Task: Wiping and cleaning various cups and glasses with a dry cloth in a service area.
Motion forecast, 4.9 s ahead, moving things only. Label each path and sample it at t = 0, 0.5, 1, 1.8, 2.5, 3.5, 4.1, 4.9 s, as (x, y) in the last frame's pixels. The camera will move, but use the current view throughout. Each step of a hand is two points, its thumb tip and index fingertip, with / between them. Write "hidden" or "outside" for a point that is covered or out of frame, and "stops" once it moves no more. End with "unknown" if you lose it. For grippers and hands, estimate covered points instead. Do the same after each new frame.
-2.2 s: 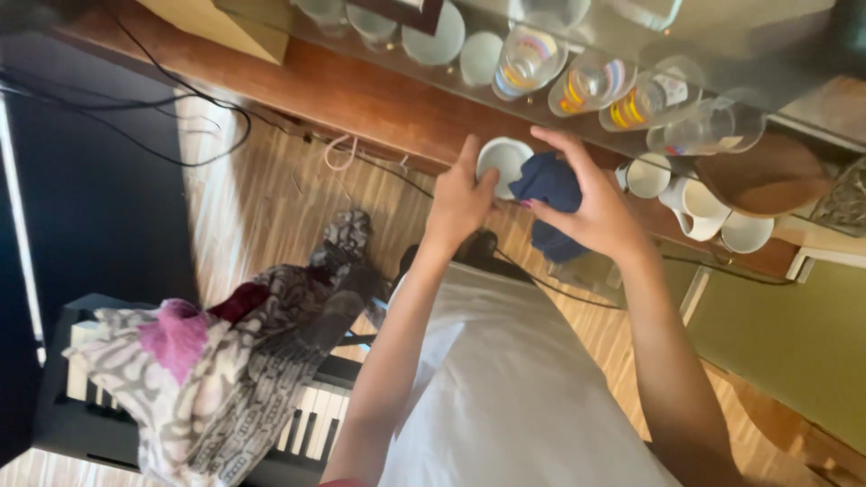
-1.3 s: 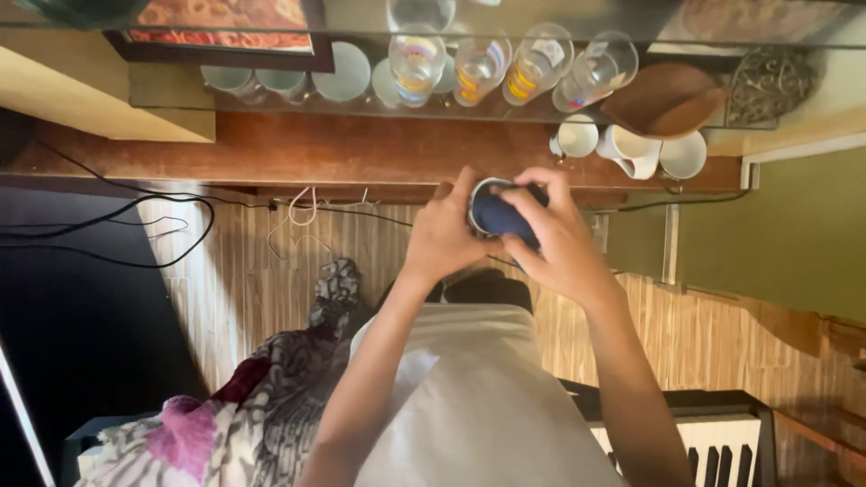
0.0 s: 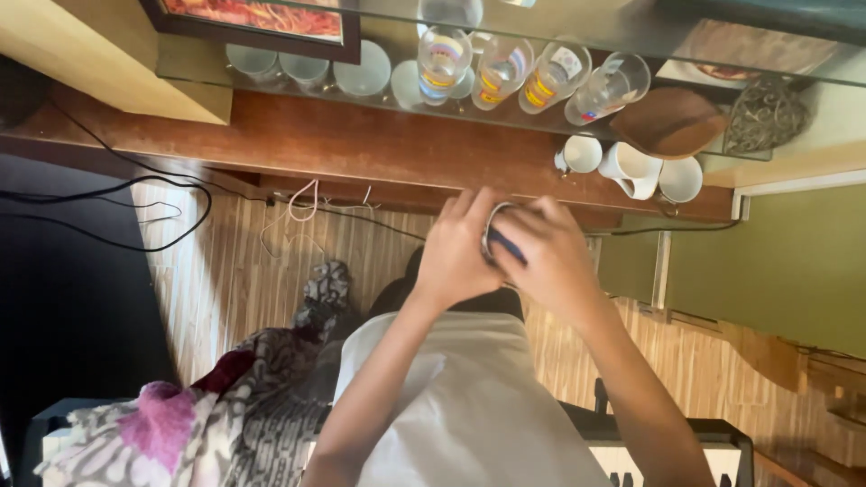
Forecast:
dark blue cloth: (506, 243) (497, 260) (484, 239) (515, 242) (493, 233) (487, 241) (508, 236) (500, 247)
white cup with black lattice pattern: (498, 233) (486, 242) (473, 222) (481, 227) (470, 231) (466, 240) (472, 231) (472, 237)
left hand: (498, 253)/(503, 201) (493, 279)/(503, 217) (487, 246)/(486, 193) (500, 261)/(480, 200) (494, 258)/(479, 200) (476, 276)/(485, 218) (483, 253)/(474, 190) (490, 256)/(481, 206)
right hand: (493, 248)/(494, 224) (507, 273)/(488, 239) (486, 240)/(485, 214) (511, 227)/(514, 204) (495, 257)/(475, 215) (488, 269)/(471, 239) (504, 216)/(506, 210) (487, 263)/(481, 211)

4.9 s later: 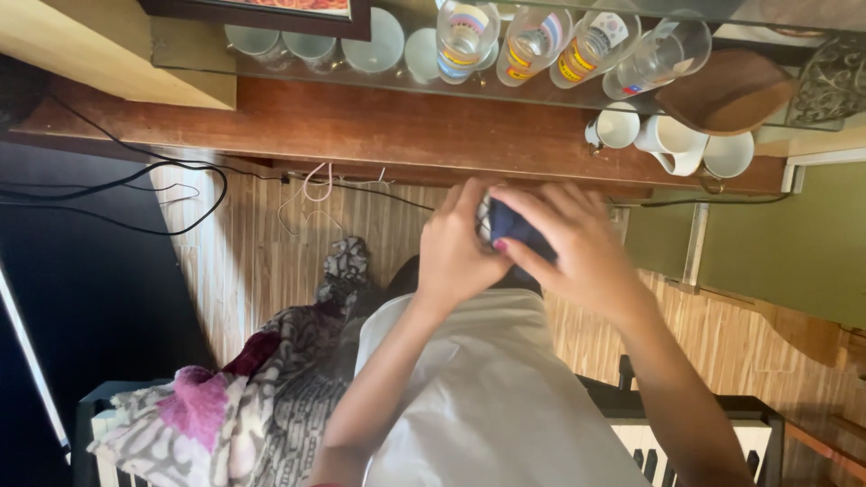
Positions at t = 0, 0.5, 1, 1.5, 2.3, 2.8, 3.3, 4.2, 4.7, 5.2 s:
dark blue cloth: (518, 230) (553, 199) (541, 205) (554, 201) (539, 204) (536, 224) (509, 221) (576, 202) (609, 148) (598, 158)
white cup with black lattice pattern: (489, 219) (499, 200) (488, 199) (518, 230) (501, 225) (496, 242) (492, 247) (538, 179) (591, 127) (582, 109)
left hand: (507, 238)/(497, 186) (503, 239)/(497, 174) (492, 247)/(495, 182) (492, 240)/(496, 199) (456, 201)/(468, 195) (476, 189)/(483, 182) (456, 175)/(474, 172) (533, 166)/(512, 151) (563, 137)/(544, 123) (549, 125)/(536, 123)
right hand: (505, 247)/(498, 192) (576, 177)/(581, 155) (531, 215)/(554, 174) (552, 185)/(549, 171) (508, 212)/(536, 173) (514, 230)/(527, 196) (485, 222)/(498, 186) (549, 186)/(566, 171) (589, 138)/(605, 130) (585, 163)/(589, 131)

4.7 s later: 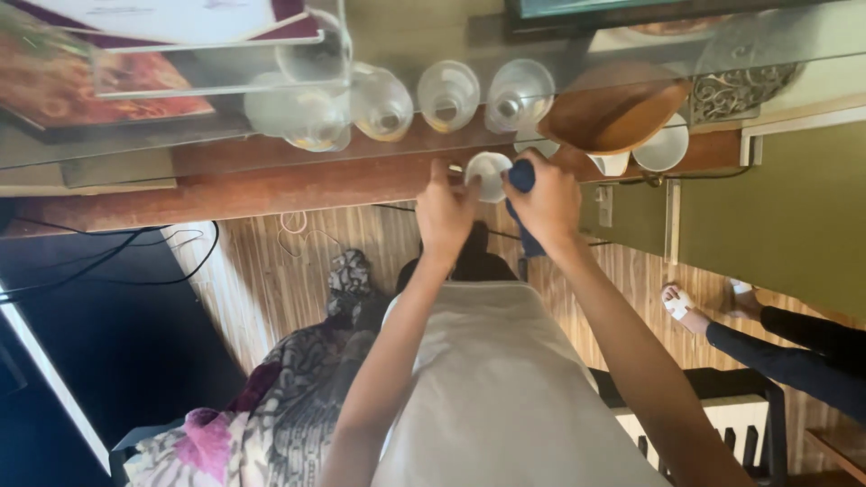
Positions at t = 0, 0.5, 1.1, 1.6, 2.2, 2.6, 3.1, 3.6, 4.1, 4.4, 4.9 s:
dark blue cloth: (522, 183) (511, 195) (468, 196) (397, 179) (409, 214) (424, 229) (386, 258) (334, 284) (356, 278) (341, 287) (348, 283)
white cup with black lattice pattern: (487, 177) (493, 146) (485, 151) stops
small gold cup with white interior: hidden hidden hidden hidden (380, 154) (383, 179) (362, 257) (344, 263) (347, 272) (321, 267) (329, 277)
left hand: (476, 179)/(458, 167) (474, 158)/(463, 157) (432, 188)/(429, 182) (378, 177)/(370, 175) (383, 182)/(359, 171) (372, 184)/(358, 166) (368, 269)/(380, 222) (377, 276)/(345, 229) (365, 275)/(342, 239) (346, 276)/(328, 239) (344, 281)/(318, 244)
right hand: (501, 176)/(516, 165) (501, 201)/(498, 171) (451, 198)/(449, 169) (380, 176)/(379, 129) (393, 219)/(390, 182) (424, 210)/(425, 183) (387, 243)/(382, 208) (355, 292)/(327, 270) (368, 277)/(349, 259) (345, 306)/(341, 260) (350, 286)/(335, 267)

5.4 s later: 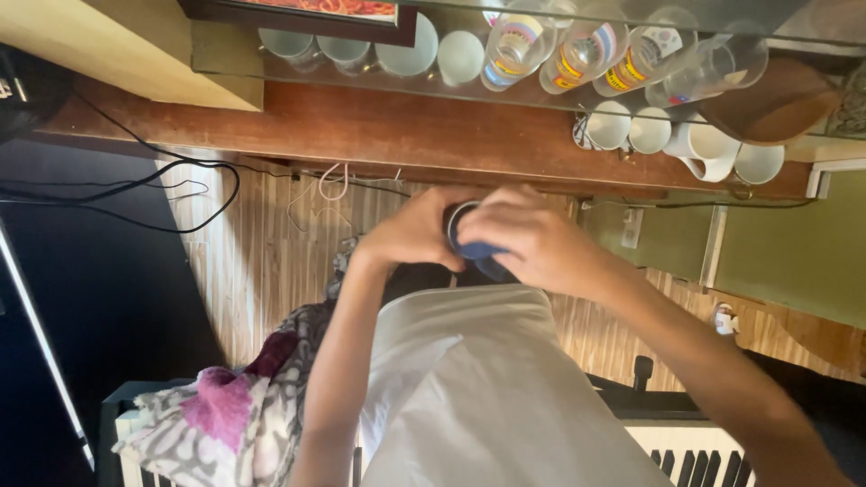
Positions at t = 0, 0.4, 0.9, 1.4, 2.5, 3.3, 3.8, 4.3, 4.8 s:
dark blue cloth: (484, 253) (490, 175) (528, 189) (479, 203) (526, 190) (526, 194) (573, 173) (568, 165) (515, 154)
small gold cup with white interior: (461, 227) (468, 175) (468, 178) hidden (492, 205) (488, 185) (537, 155) (548, 133) (566, 129)
left hand: (459, 269)/(489, 203) (482, 187)/(467, 146) (494, 200)/(468, 144) (482, 204)/(480, 161) (506, 199)/(487, 184) (496, 189)/(471, 156) (542, 185)/(516, 129) (519, 169)/(522, 118) (475, 157)/(461, 129)
right hand: (489, 254)/(467, 239) (482, 177)/(491, 151) (559, 193)/(551, 147) (489, 205)/(487, 181) (514, 147)/(495, 157) (546, 160)/(527, 150) (547, 181)/(573, 138) (548, 171)/(577, 136) (495, 159)/(515, 121)

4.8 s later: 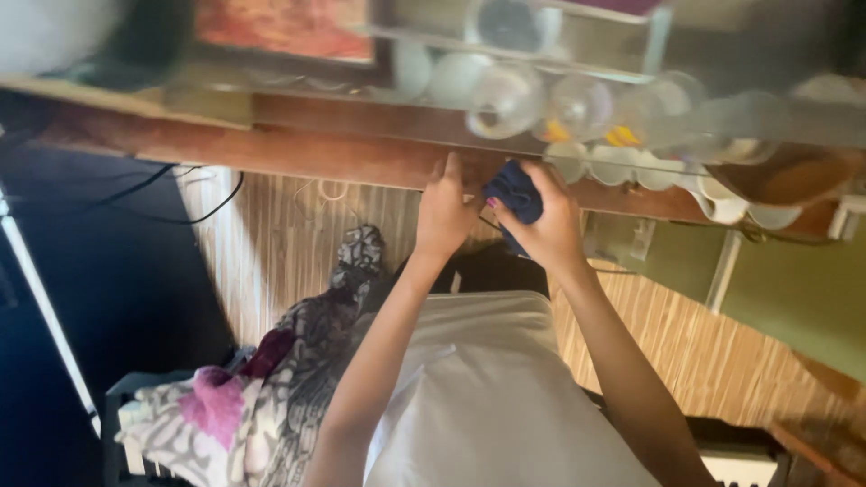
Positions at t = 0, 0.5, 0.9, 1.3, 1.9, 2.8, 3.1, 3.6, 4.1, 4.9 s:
dark blue cloth: (514, 196) (458, 169) (474, 174) (473, 196) (467, 184) (476, 248) (482, 264) (495, 250) (516, 238) (507, 255)
white cup with dark motif and gold handle: (460, 81) (460, 81) (464, 114) (456, 145) (446, 168) (453, 250) (459, 276) (470, 261) (463, 235) (475, 236)
left hand: (477, 189)/(464, 160) (426, 154)/(422, 136) (454, 147)/(422, 129) (441, 155)/(430, 127) (457, 197)/(432, 153) (464, 277)/(452, 213) (474, 308)/(477, 248) (489, 288)/(485, 225) (481, 233)/(474, 214) (487, 246)/(467, 199)
right hand: (494, 200)/(516, 163) (438, 167)/(461, 102) (455, 177)/(465, 136) (457, 203)/(459, 168) (465, 195)/(465, 150) (470, 281)/(455, 240) (489, 293)/(477, 281) (497, 274)/(487, 261) (492, 249)/(528, 210) (512, 195)/(483, 197)

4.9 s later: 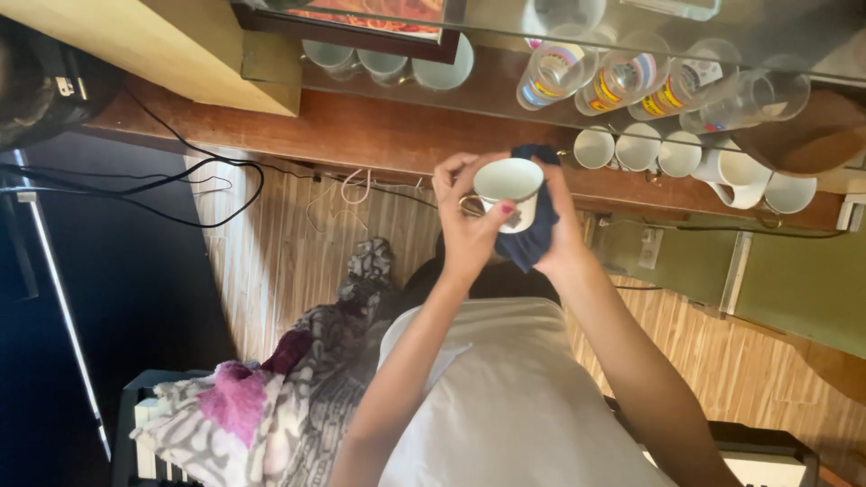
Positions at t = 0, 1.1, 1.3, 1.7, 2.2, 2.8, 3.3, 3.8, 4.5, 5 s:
dark blue cloth: (533, 223) (543, 183) (547, 178) (495, 165) (448, 147) (446, 155) (467, 150) (445, 154) (466, 227) (471, 224)
white cup with dark motif and gold handle: (509, 193) (536, 145) (538, 136) (526, 131) stops
wide cup with gold handle: (445, 65) (445, 65) (445, 65) (445, 65) (439, 88) (432, 113) (431, 128) (417, 152) (432, 181) (472, 193)
left hand: (520, 204)/(499, 161) (511, 174)/(513, 127) (509, 172)/(512, 136) (454, 148)/(448, 130) (421, 125)/(419, 114) (421, 119)/(400, 121) (417, 148)/(402, 153) (409, 137)/(398, 157) (427, 164)/(410, 203) (451, 161)/(429, 187)
right hand: (540, 162)/(510, 166) (522, 194)/(548, 151) (526, 185)/(550, 160) (479, 183)/(497, 132) (431, 156)/(446, 74) (429, 176)/(437, 123) (448, 153)/(467, 111) (451, 174)/(440, 130) (435, 184)/(428, 173) (481, 241)/(473, 226)

